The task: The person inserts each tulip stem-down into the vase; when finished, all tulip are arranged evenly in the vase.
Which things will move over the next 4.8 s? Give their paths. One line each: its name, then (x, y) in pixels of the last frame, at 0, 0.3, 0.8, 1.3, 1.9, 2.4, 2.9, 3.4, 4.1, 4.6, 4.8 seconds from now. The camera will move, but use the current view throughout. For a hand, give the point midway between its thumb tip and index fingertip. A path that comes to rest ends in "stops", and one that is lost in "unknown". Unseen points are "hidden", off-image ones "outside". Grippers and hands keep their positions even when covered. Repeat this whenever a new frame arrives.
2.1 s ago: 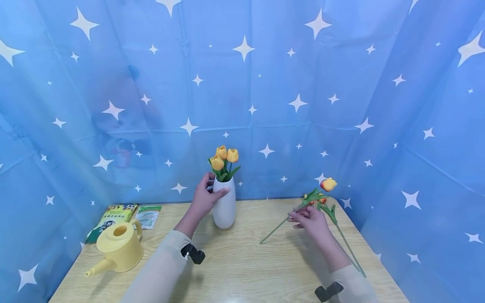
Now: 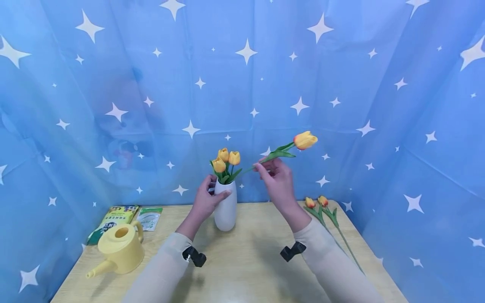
yellow-orange tulip: (271, 157) (254, 158) (238, 162) (232, 169) (231, 173) stops
right hand: (262, 164) (249, 166) (236, 173) (234, 173) (234, 176) (234, 176) (236, 177) (263, 182) (313, 204) (325, 216) (327, 218)

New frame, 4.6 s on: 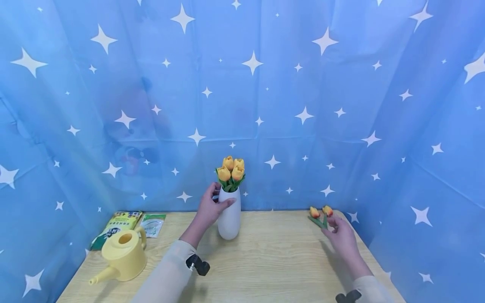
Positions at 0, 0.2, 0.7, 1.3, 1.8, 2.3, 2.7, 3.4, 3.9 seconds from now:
yellow-orange tulip: (323, 226) (323, 226) (329, 234) (326, 234) (322, 229) (314, 225) (306, 218) (299, 207) (300, 191)
right hand: (330, 226) (332, 228) (336, 235) (334, 237) (328, 231) (315, 223) (309, 221) (300, 209) (296, 191)

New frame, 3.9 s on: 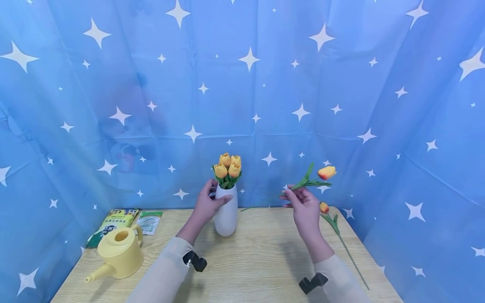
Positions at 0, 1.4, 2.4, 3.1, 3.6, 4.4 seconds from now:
yellow-orange tulip: (296, 188) (263, 171) (231, 180) (229, 180) stops
right hand: (292, 188) (258, 175) (236, 181) (234, 183) (233, 185) (233, 188)

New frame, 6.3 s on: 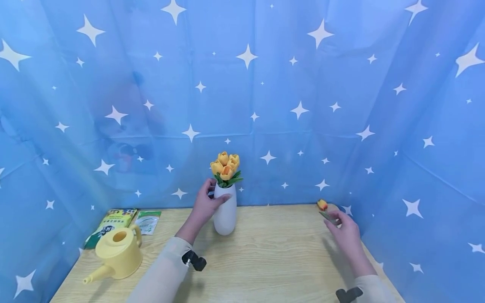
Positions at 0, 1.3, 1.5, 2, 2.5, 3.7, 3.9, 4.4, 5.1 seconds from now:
yellow-orange tulip: (332, 220) (339, 232) (337, 232) (333, 230) (324, 218) (301, 194) (302, 187) (303, 172) (279, 163)
right hand: (333, 218) (345, 231) (344, 232) (340, 230) (327, 218) (300, 192) (298, 186) (291, 170) (272, 163)

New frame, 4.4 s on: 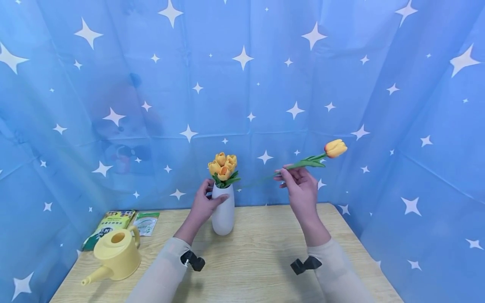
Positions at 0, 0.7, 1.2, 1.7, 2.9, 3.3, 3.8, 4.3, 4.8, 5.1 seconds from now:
yellow-orange tulip: (295, 166) (271, 159) (266, 156) (257, 158) (241, 170) (239, 171) (236, 173) stops
right hand: (288, 169) (268, 162) (264, 160) (255, 163) (241, 177) (240, 177) (236, 180) stops

